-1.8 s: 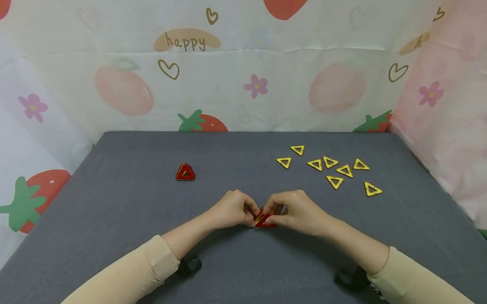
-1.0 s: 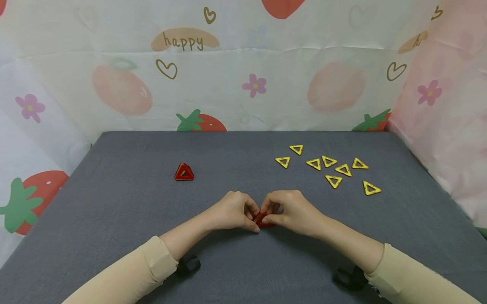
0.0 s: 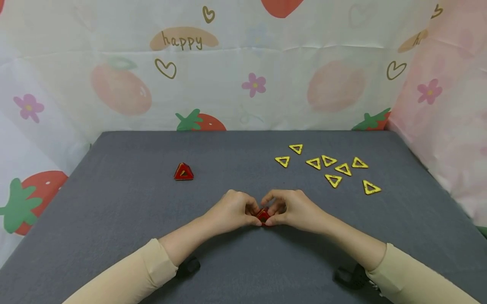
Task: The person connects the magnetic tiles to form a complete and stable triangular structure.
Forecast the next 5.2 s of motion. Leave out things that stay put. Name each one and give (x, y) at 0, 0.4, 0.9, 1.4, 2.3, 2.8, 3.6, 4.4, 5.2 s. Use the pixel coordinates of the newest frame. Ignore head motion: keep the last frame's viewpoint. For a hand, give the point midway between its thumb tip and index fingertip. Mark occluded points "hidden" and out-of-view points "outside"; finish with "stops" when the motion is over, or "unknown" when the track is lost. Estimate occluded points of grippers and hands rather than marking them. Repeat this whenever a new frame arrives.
red magnetic tile pyramid: (263, 216) (263, 216) (263, 217) (263, 219) (232, 191) (171, 156) (147, 175) stops
left hand: (257, 217) (259, 215) (257, 213) (254, 215) (224, 191) (169, 159) (147, 174) (149, 173) (158, 146)
right hand: (259, 211) (258, 212) (258, 212) (265, 211) (270, 211) stops

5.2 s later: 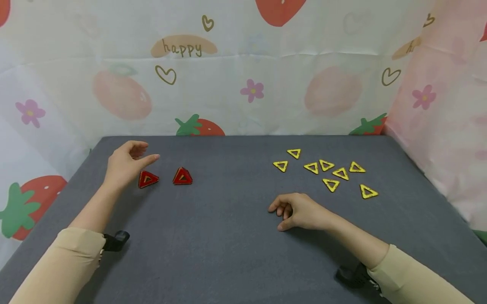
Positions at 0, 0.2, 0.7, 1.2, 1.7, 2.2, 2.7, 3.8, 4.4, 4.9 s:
left hand: (157, 151) (175, 148) (237, 155) (270, 158) (278, 161) stops
right hand: (269, 216) (269, 217) (269, 217) (269, 217) (269, 216) (269, 216) (291, 177) (306, 165) stops

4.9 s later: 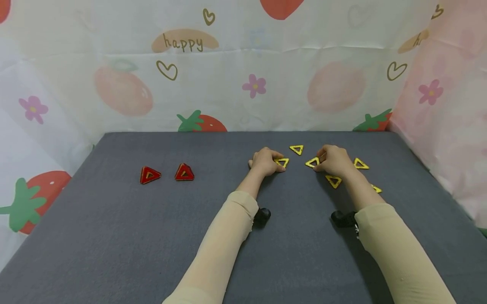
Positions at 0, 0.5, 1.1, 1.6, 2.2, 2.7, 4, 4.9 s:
yellow and red triangular tile: (282, 162) (282, 162) (282, 162) (282, 163) (281, 163) (280, 163) (264, 175) (262, 206)
yellow and red triangular tile: (314, 163) (312, 165) (295, 175) (281, 203) (276, 213) stops
left hand: (278, 161) (278, 161) (278, 162) (278, 162) (277, 162) (277, 162) (261, 171) (260, 200)
right hand: (307, 161) (307, 159) (291, 168) (279, 193) (274, 202) (269, 208) stops

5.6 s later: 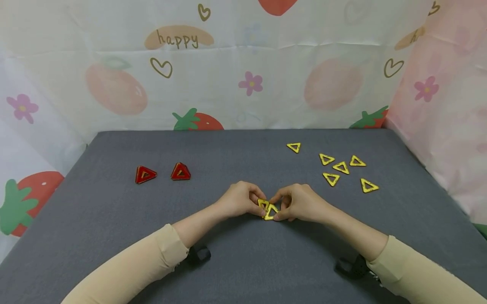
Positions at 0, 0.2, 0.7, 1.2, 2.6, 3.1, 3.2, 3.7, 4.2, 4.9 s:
right hand: (267, 208) (267, 208) (267, 208) (267, 208) (291, 144) (293, 146) (293, 146) (312, 152) (317, 159) (313, 152)

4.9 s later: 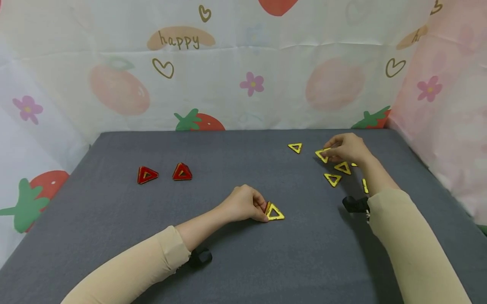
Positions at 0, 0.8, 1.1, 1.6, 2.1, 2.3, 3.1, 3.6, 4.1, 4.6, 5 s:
yellow and red triangular tile: (323, 155) (291, 187) (285, 199) (282, 203) (280, 205) (280, 205) (278, 208) stops
right hand: (314, 153) (285, 182) (278, 194) (275, 200) (273, 203) (272, 204) (270, 206) (270, 207) (270, 207) (291, 189) (324, 178)

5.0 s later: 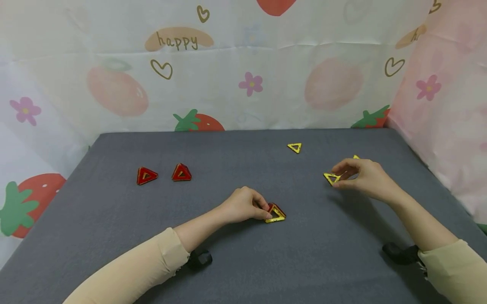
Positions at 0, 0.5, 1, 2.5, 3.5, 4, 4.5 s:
yellow and red triangular tile: (370, 186) (370, 186) (369, 185) (344, 184) (296, 206) (288, 212) (281, 217)
right hand: (323, 178) (358, 174) (355, 181) (331, 184) (292, 203) (281, 210) (276, 214)

